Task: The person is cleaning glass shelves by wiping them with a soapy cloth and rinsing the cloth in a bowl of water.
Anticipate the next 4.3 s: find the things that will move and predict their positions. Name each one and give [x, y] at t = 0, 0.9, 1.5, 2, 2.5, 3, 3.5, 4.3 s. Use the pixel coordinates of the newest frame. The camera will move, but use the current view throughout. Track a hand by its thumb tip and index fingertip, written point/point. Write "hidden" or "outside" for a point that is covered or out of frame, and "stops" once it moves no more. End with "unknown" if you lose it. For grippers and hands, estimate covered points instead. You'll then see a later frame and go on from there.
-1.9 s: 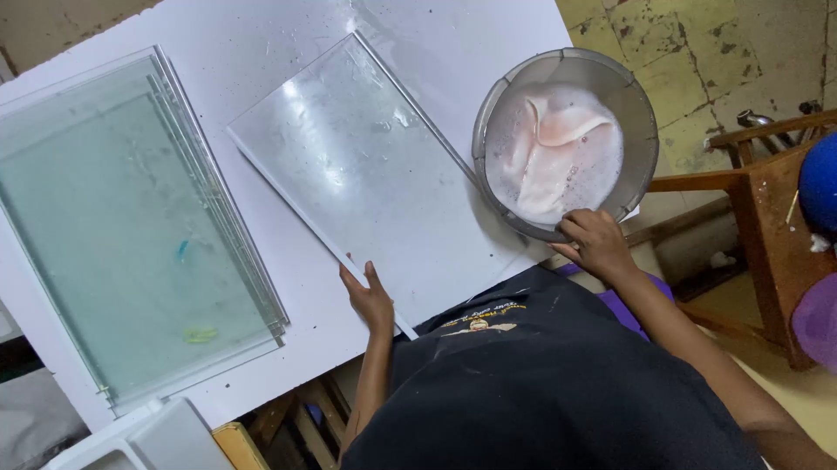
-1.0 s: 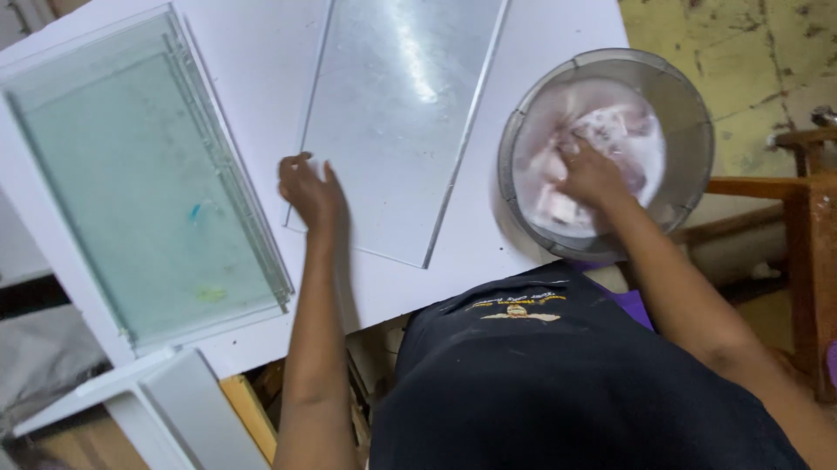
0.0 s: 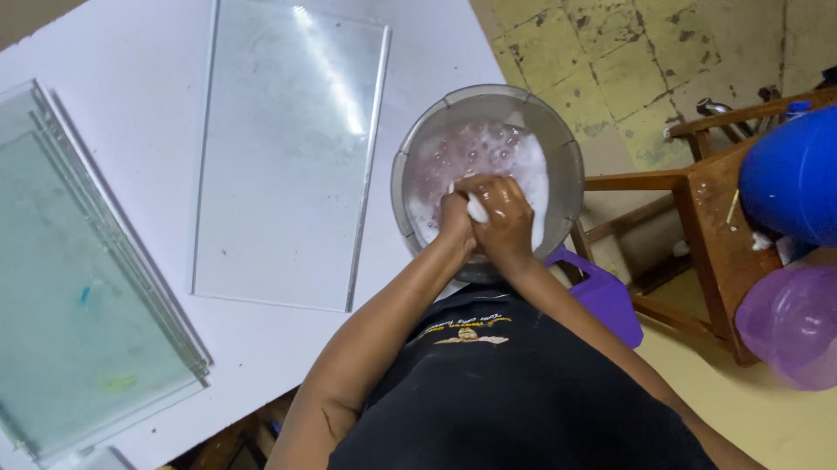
white cloth: [476, 206] [426, 216] [271, 216] [305, 180] [286, 258] [329, 200] [244, 71] [189, 119]
left hand: [468, 185]/[476, 188] [345, 186]/[374, 179] [214, 260]/[199, 244] [186, 225]/[175, 210] [213, 216]/[185, 192] [224, 215]/[191, 189] [235, 224]/[194, 196] [220, 219]/[170, 198]
right hand: [461, 197]/[465, 185] [456, 216]/[465, 195] [245, 220]/[273, 174] [291, 192]/[275, 167] [271, 291]/[250, 277] [306, 206]/[313, 173] [225, 59]/[254, 43] [183, 161]/[160, 139]

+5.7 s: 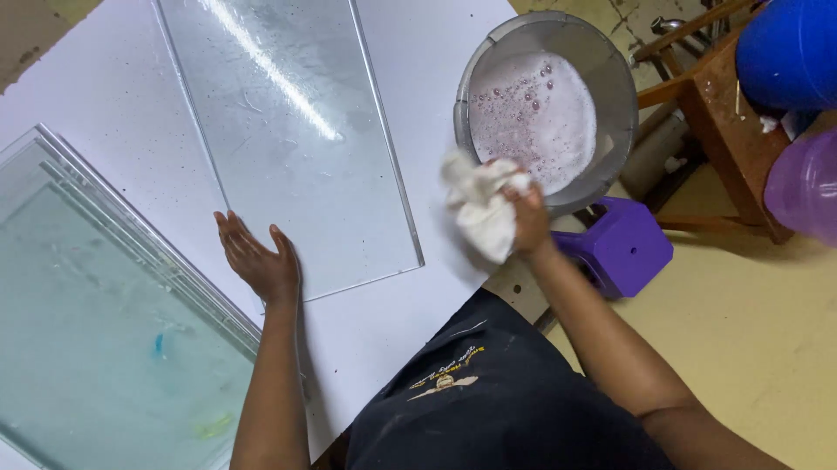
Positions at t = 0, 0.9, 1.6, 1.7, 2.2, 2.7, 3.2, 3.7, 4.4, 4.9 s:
white cloth: [484, 202] [538, 129] [650, 75] [641, 85] [577, 86] [587, 91] [615, 92] [614, 90] [553, 218] [306, 286]
left hand: [272, 226]/[231, 212] [389, 242]/[357, 228] [567, 147]/[555, 118] [557, 147]/[550, 132] [514, 130]/[520, 100] [519, 78]/[479, 123] [523, 95]/[526, 108] [541, 90]/[533, 123] [459, 194]/[447, 203] [279, 296]/[259, 278]
right hand: [483, 177]/[479, 169] [525, 143]/[517, 106] [587, 85]/[579, 90] [583, 84]/[578, 85] [508, 170]/[504, 141] [538, 130]/[528, 127] [549, 139]/[537, 125] [566, 101]/[570, 125] [555, 161]/[544, 144] [326, 244]/[325, 186]

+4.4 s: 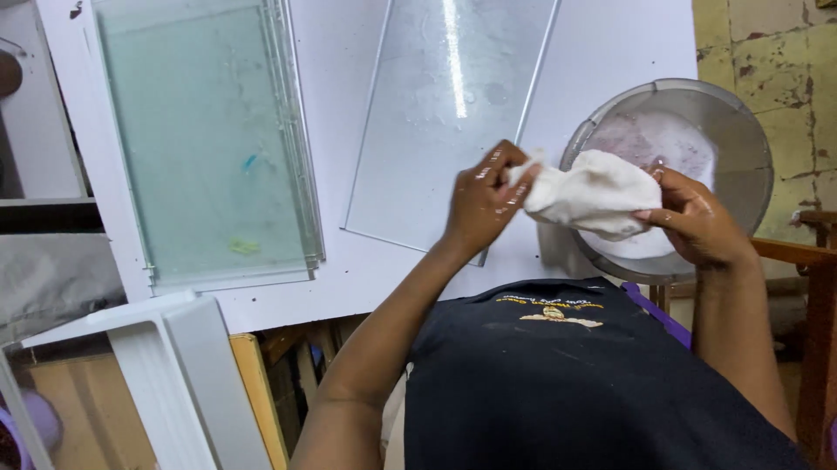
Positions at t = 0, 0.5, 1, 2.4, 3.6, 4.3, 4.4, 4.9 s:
clear glass shelf with metal trim: [447, 111] [447, 111] [447, 111] [447, 111] [450, 102] [416, 108] [421, 113] [438, 109]
white cloth: [588, 193] [370, 171] [383, 114] [437, 95] [488, 202] stops
left hand: [534, 172]/[520, 174] [349, 181]/[345, 158] [367, 179]/[360, 154] [368, 183]/[356, 162] [369, 180]/[348, 176] [312, 153]/[317, 178] [309, 166]/[309, 188] [380, 198]/[370, 190]
right hand: [634, 213]/[635, 195] [407, 169]/[437, 125] [449, 105]/[446, 77] [478, 136]/[469, 116] [492, 239]/[498, 231] [463, 210]/[457, 231] [470, 214]/[472, 230] [461, 229]/[466, 252]

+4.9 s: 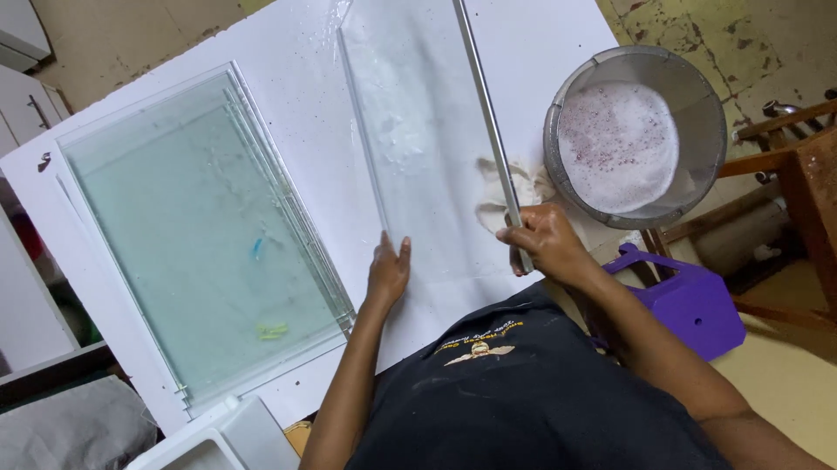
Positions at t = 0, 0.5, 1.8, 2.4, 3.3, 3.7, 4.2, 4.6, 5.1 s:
clear glass shelf with metal trim: [429, 137] [376, 146] [395, 142] stops
white cloth: [515, 196] [515, 196] [488, 196] [451, 214] [451, 214] [451, 214] [473, 191] [493, 136] outside
left hand: [404, 234]/[387, 233] [405, 229]/[374, 200] [377, 244]/[354, 225] [374, 230]/[352, 216] [384, 227]/[355, 216] [370, 228]/[349, 214] [413, 222]/[399, 196] [422, 228]/[418, 199] [422, 225]/[416, 193]
right hand: [502, 229]/[515, 248] [408, 271]/[416, 273] [501, 224]/[494, 199] [594, 135]/[544, 114] [600, 148]/[608, 115] [538, 158]/[534, 140] [474, 218]/[464, 209] [480, 158]/[466, 127] [388, 1]/outside

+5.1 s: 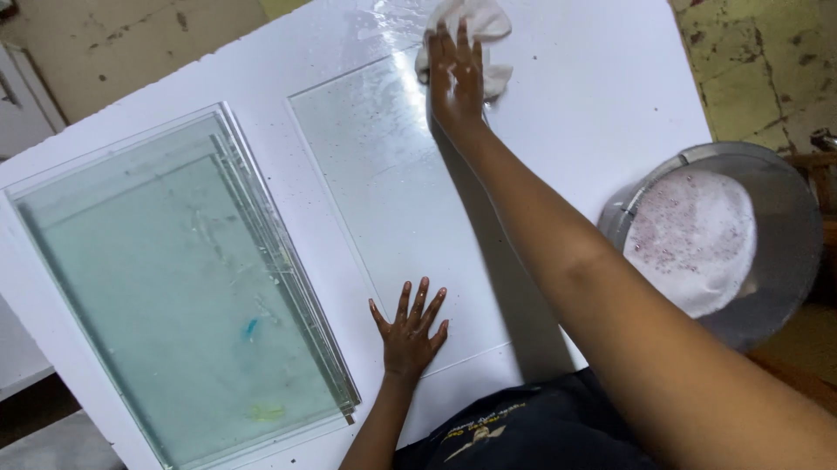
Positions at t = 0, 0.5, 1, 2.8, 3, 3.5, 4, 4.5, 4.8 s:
white cloth: [466, 50] [358, 247] [467, 201] [473, 67] [460, 123] [428, 262] [487, 365] [569, 368] [731, 404]
left hand: [446, 318]/[443, 289] [436, 323]/[443, 302] [437, 327]/[415, 292] [439, 313]/[426, 282] [441, 309]/[430, 277] [446, 326]/[451, 305] [431, 332]/[432, 287] [440, 332]/[433, 292] [439, 332]/[425, 291]
right hand: [430, 54]/[419, 38] [372, 280]/[346, 277] [456, 234]/[431, 213] [479, 26]/[475, 24] unknown

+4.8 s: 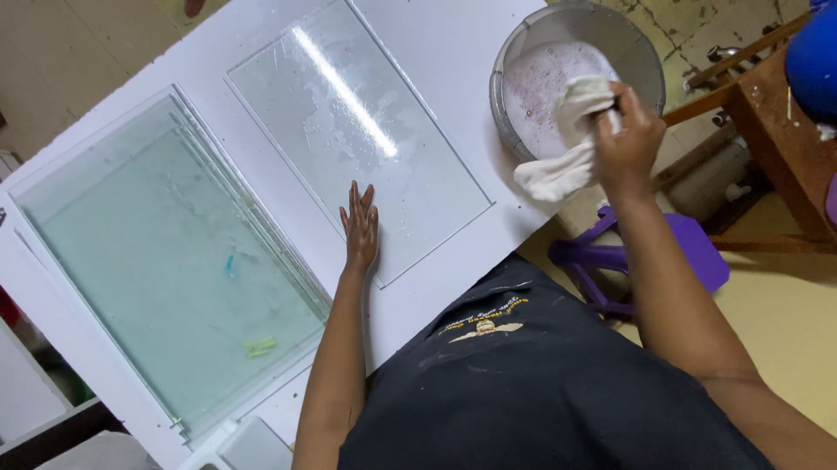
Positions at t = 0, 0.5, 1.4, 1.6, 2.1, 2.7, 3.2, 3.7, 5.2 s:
clear glass shelf with metal trim: [358, 137] [358, 137] [359, 146] [352, 146] [420, 113] [386, 134] [374, 137] stops
white cloth: [570, 141] [570, 100] [554, 111] stops
left hand: [373, 204]/[357, 180] [356, 251]/[342, 243] [356, 243]/[347, 248] [339, 238]/[342, 247] [472, 186]/[460, 182] [393, 257]/[347, 250] [400, 273]/[347, 248] [401, 272]/[346, 249] [403, 279]/[393, 258]
right hand: [598, 105]/[594, 94] [531, 128]/[521, 121] [469, 177]/[467, 172] [443, 176]/[445, 171] [434, 110]/[416, 77] [447, 134]/[446, 129] [444, 127]/[457, 133] [467, 220]/[474, 171] [486, 210]/[490, 181]

